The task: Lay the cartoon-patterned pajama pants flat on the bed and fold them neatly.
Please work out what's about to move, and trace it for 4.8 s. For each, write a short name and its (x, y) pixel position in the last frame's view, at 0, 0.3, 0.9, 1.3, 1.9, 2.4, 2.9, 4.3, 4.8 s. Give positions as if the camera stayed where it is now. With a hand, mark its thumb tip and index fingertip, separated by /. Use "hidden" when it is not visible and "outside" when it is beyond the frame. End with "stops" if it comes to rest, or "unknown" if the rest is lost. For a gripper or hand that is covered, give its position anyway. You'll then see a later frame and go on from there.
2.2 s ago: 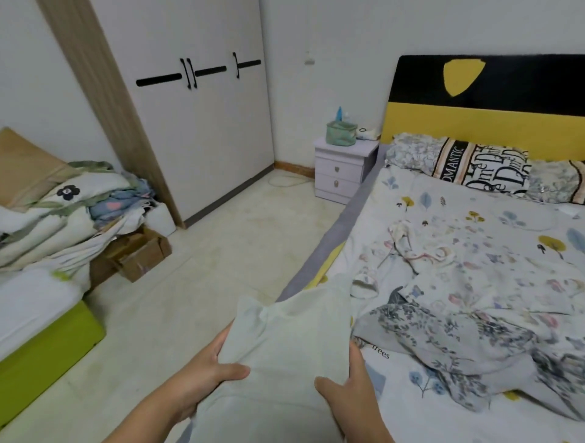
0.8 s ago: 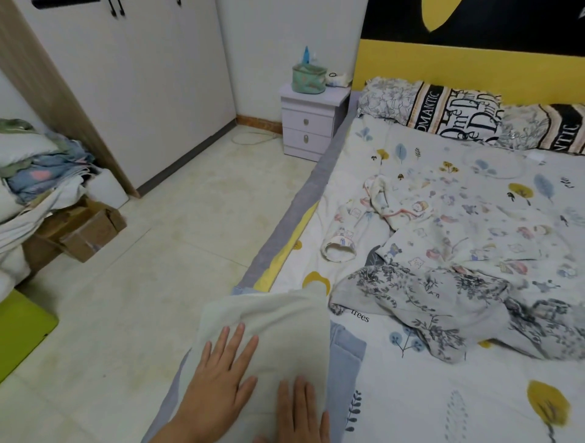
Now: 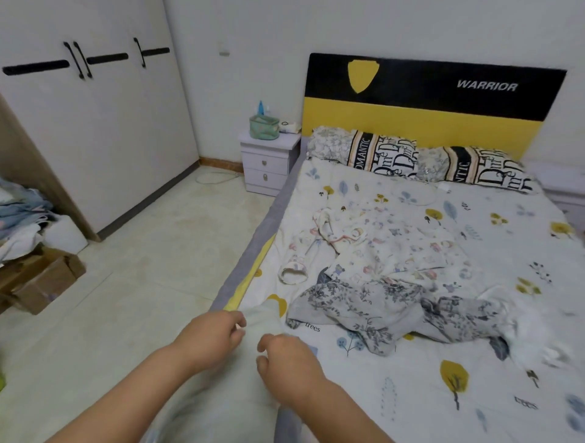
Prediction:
cartoon-patterned pajama pants: (416, 260) (416, 260) (416, 260) (416, 260) (416, 260) (416, 260) (414, 274) outside outside
left hand: (242, 320)/(248, 315) (315, 299)/(319, 293) (521, 297)/(510, 292) (511, 310)/(502, 310) (417, 291)/(411, 287) (385, 279)/(389, 273) (386, 247)/(399, 243) outside outside
right hand: (263, 346)/(263, 337) (349, 323)/(345, 318) outside/(581, 320) outside (477, 306)/(470, 295) (426, 294)/(412, 280) (456, 282)/(448, 274) outside unknown

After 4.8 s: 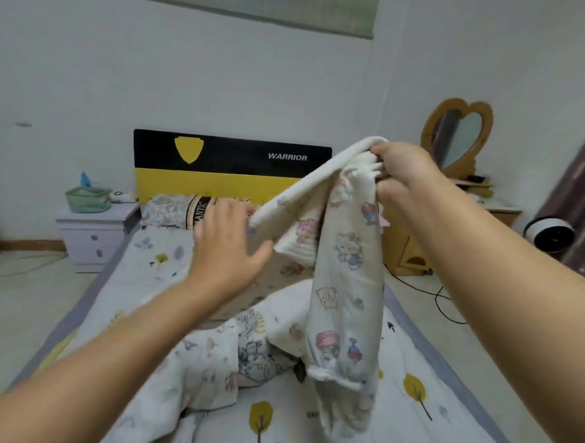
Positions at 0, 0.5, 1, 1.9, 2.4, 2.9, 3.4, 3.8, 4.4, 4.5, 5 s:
cartoon-patterned pajama pants: (334, 265) (322, 307) (317, 318) (346, 297) (409, 218) (439, 247) (407, 394) (412, 393) (420, 391) (418, 392) (406, 394)
left hand: (275, 236)/(257, 212) (305, 277)/(327, 279) (332, 206)/(330, 192) (278, 125)/(253, 155) outside outside/(330, 35) (366, 269)/(356, 274) (379, 304)/(372, 313) (390, 325)/(387, 332) (388, 329)/(385, 336) (390, 350)/(387, 334)

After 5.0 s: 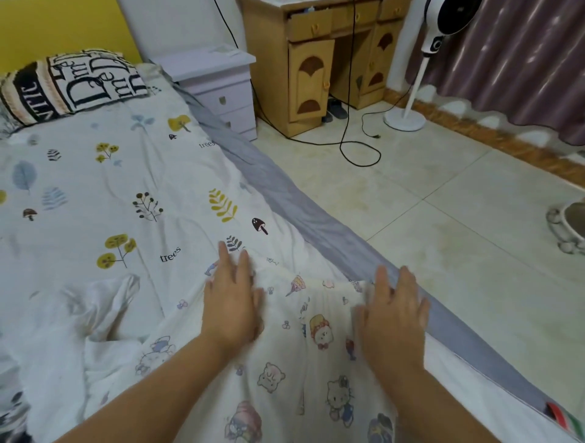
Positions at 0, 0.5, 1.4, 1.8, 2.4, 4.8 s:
cartoon-patterned pajama pants: (297, 370) (283, 388) outside outside outside outside
left hand: (254, 285)/(242, 254) (262, 357)/(251, 310) outside unknown
right hand: (362, 310)/(385, 275) (330, 338)/(344, 314) outside outside outside outside/(381, 431)

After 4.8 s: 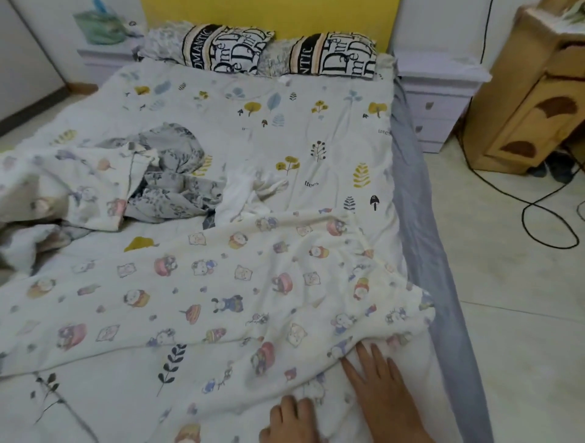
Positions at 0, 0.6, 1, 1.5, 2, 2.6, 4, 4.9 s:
cartoon-patterned pajama pants: (238, 306) (224, 302) (214, 272) (232, 259) (248, 258) (271, 259) (292, 302) (269, 317)
left hand: (301, 386)/(304, 416) (234, 327)/(231, 342) (182, 245)/(170, 260) (199, 220)/(195, 214) (239, 226)/(242, 228) (273, 211)/(267, 218) (323, 282)/(328, 247) (266, 320)/(268, 284)
right hand: (358, 377)/(348, 356) (388, 329)/(372, 334) (354, 257)/(354, 258) (329, 207)/(347, 201) (342, 227)/(346, 232) (362, 225)/(368, 238) (420, 311)/(477, 314) (338, 311)/(351, 280)

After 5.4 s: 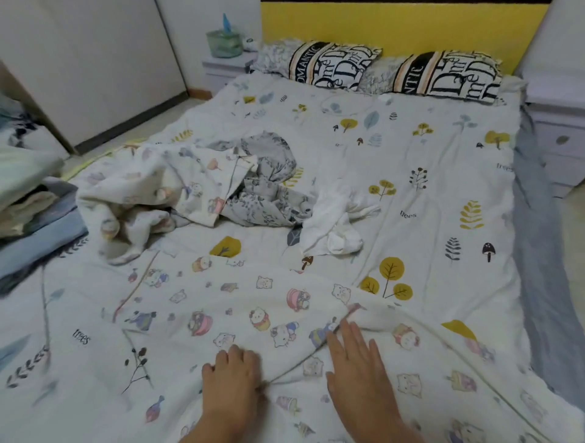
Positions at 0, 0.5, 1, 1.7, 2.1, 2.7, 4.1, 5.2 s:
cartoon-patterned pajama pants: (292, 352) (250, 340) (215, 319) (232, 308) (241, 315) (247, 318) (252, 309) (375, 379)
left hand: (256, 395)/(250, 362) (221, 348)/(214, 345) (132, 269)/(138, 272) (143, 255)/(139, 255) (183, 259)/(193, 248) (208, 311)/(216, 287) (177, 321)/(197, 296) (310, 316)/(312, 293)
right hand: (326, 408)/(328, 340) (284, 303)/(276, 301) (262, 261)/(266, 270) (323, 296)/(319, 288) (311, 272)/(321, 274) (251, 317)/(277, 301) (172, 269)/(211, 258) (316, 350)/(350, 317)

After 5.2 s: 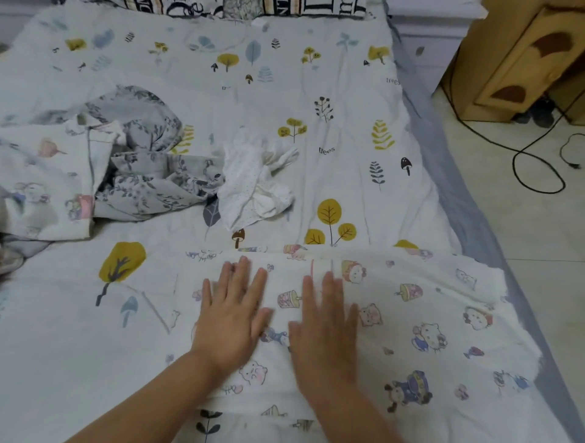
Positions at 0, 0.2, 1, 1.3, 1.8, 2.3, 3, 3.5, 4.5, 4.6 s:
cartoon-patterned pajama pants: (356, 333) (357, 335) (356, 331) (360, 333) (411, 351) (292, 329) (262, 334) (262, 332) outside hidden
left hand: (268, 300)/(261, 272) (276, 301)/(270, 277) (366, 308)/(346, 266) (362, 315)/(349, 276) (409, 236)/(418, 257) (245, 271)/(241, 236) (235, 309)/(229, 285) (206, 289)/(188, 292) outside unknown
right hand: (287, 332)/(311, 281) (287, 336)/(304, 305) (488, 355)/(524, 361) (493, 354)/(492, 360) (468, 309)/(460, 299) (224, 367)/(219, 335) (284, 332)/(303, 301) (321, 301)/(343, 295) (168, 164)/(197, 137) (6, 23)/outside

